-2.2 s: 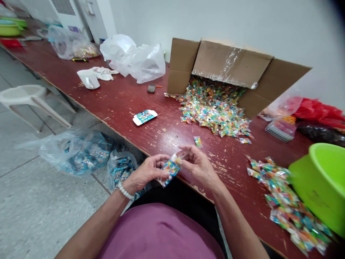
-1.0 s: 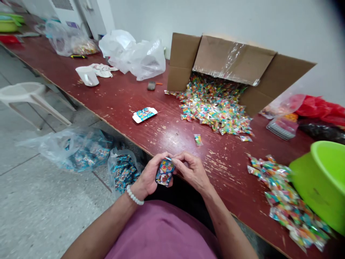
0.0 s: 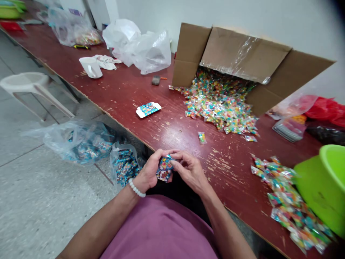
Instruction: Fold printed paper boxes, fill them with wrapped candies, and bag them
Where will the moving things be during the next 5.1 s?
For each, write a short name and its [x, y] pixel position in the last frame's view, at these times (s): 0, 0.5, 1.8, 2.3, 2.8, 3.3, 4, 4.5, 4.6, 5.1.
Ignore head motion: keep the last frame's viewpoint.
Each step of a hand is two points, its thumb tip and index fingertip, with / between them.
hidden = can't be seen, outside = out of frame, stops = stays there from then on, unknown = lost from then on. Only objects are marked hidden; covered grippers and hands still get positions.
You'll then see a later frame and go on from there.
blue printed paper box: [165, 168] [163, 168] [141, 166] hidden hidden hidden hidden hidden hidden hidden
blue printed paper box: [148, 109] [148, 109] [148, 109] [148, 109] [152, 107] [176, 157] [177, 158] [176, 156] [177, 158] [175, 170]
left hand: [169, 154]/[180, 151] [164, 148]/[177, 158] [144, 157]/[146, 151] [139, 118]/[132, 108] [151, 118]/[145, 109] [179, 163]/[181, 164] [186, 166]/[183, 166] [180, 160]/[171, 142] [179, 162]/[172, 146] [178, 161]/[173, 154]
right hand: [171, 162]/[169, 161] [168, 163]/[165, 158] [150, 178]/[156, 148] [166, 161]/[165, 154] [168, 158]/[168, 149] [180, 150]/[178, 146] [181, 154]/[174, 158] [180, 152]/[182, 142] [181, 152]/[181, 145] [180, 155]/[180, 153]

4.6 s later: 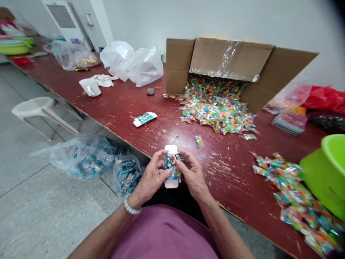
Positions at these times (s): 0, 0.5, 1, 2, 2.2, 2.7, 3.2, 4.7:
blue printed paper box: [172, 166] [171, 179] [166, 176] [169, 172] [166, 170] [167, 173] [168, 172] [167, 179]
colorful wrapped candy: [198, 141] [198, 141] [198, 141] [199, 139] [196, 142] [191, 150] stops
left hand: [175, 169]/[168, 154] [174, 169]/[169, 162] [165, 156]/[176, 171] [175, 168]/[174, 162] [173, 167]/[168, 157] [175, 174]/[170, 154] [175, 172]/[168, 150] [172, 183]/[176, 158]
right hand: [176, 160]/[177, 152] [175, 163]/[176, 161] [173, 162]/[173, 165] [197, 141]/[201, 139] [194, 143]/[195, 144] [175, 160]/[170, 157] [174, 165]/[175, 152] [173, 169]/[169, 172]

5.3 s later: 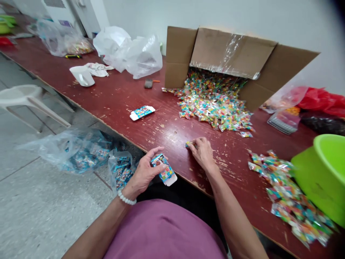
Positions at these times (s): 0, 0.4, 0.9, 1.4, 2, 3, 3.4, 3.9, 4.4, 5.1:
blue printed paper box: [163, 168] [161, 156] [166, 162] [167, 168] [167, 175] [167, 175] [165, 175] [162, 171] [155, 169] [156, 175]
colorful wrapped candy: [190, 145] [175, 160] [178, 158] hidden hidden hidden hidden hidden hidden hidden
left hand: [169, 165]/[164, 150] [159, 151]/[153, 145] [169, 169]/[167, 156] [172, 168]/[175, 158] [168, 163]/[175, 164] [172, 157]/[180, 162] [168, 160]/[177, 157] [165, 153]/[168, 156] [157, 157]/[161, 157] [156, 163]/[160, 164]
right hand: [190, 144]/[191, 143] [176, 159]/[177, 161] [180, 157]/[180, 154] [182, 154]/[178, 155] [173, 167]/[175, 160] [174, 165]/[174, 167] [170, 173]/[169, 167] [164, 181]/[162, 157] [155, 183]/[159, 154] [155, 184]/[153, 162]

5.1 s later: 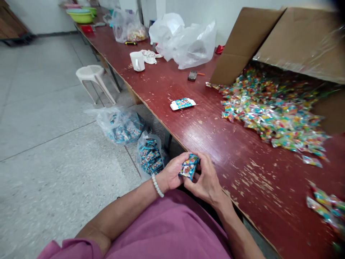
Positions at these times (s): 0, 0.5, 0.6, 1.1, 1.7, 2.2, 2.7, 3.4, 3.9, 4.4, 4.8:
blue printed paper box: [183, 104] [183, 104] [183, 104] [185, 102] [207, 152] [209, 169] [210, 159] [203, 170] [202, 168] [204, 167] [198, 168]
left hand: [190, 155]/[194, 157] [151, 140]/[144, 131] [153, 130]/[148, 120] [184, 110]/[179, 101] [206, 164]/[201, 146] [216, 187]/[212, 184] [217, 170]/[213, 164] [208, 158]/[205, 161] [206, 149]/[212, 162] [213, 148]/[213, 163] [208, 151]/[208, 151]
right hand: [187, 175]/[190, 153] [195, 159]/[200, 147] [197, 158]/[198, 149] [201, 156]/[198, 152] [217, 150]/[215, 146] [214, 166]/[211, 145] [215, 158]/[208, 157] [215, 160]/[212, 154] [217, 156]/[212, 160] [216, 153]/[213, 156] [210, 158]/[203, 159]

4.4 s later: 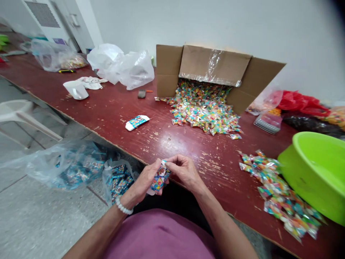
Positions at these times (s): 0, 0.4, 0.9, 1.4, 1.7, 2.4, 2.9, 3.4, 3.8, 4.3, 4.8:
blue printed paper box: [159, 179] [155, 181] [146, 195] [146, 171] [158, 175] [157, 184] [156, 181] [144, 183] hidden hidden hidden
colorful wrapped candy: hidden hidden [176, 121] [176, 144] [167, 165] hidden hidden hidden hidden hidden hidden
left hand: [162, 159]/[171, 170] [161, 162]/[166, 161] [148, 193]/[149, 190] [152, 174]/[151, 171] [165, 178]/[168, 168] [161, 162]/[166, 169] [158, 159]/[170, 163] [147, 167]/[152, 162] [115, 172]/[118, 169] [141, 127]/[133, 119] [143, 131]/[139, 119]
right hand: [164, 163]/[166, 165] [161, 169]/[159, 171] [179, 123]/[178, 122] [179, 141]/[179, 144] [166, 164]/[166, 165] [165, 169]/[162, 169] [160, 170]/[163, 171] [154, 179]/[154, 173] [165, 166]/[165, 163] [164, 163]/[165, 164] [164, 163]/[165, 163]

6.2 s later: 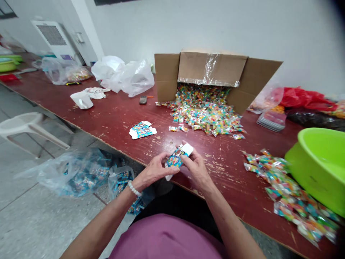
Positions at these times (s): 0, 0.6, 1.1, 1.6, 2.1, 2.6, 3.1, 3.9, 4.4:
blue printed paper box: [178, 157] [180, 166] [185, 169] [204, 167] stops
blue printed paper box: [175, 161] [176, 171] [172, 169] [174, 172] [172, 176] [173, 172] [175, 167] [173, 185] [171, 185]
left hand: [179, 168]/[178, 160] [176, 158]/[185, 171] [172, 156]/[181, 163] [181, 182]/[182, 182] [179, 191]/[181, 187] [184, 172]/[184, 174] [180, 170]/[172, 151] [174, 166]/[179, 164] [171, 163]/[184, 171]
right hand: [180, 155]/[179, 144] [180, 164]/[182, 156] [191, 165]/[195, 167] [178, 168]/[178, 163] [176, 176]/[179, 179] [181, 162]/[182, 168] [181, 163]/[183, 154] [178, 167]/[177, 169] [176, 171]/[177, 171]

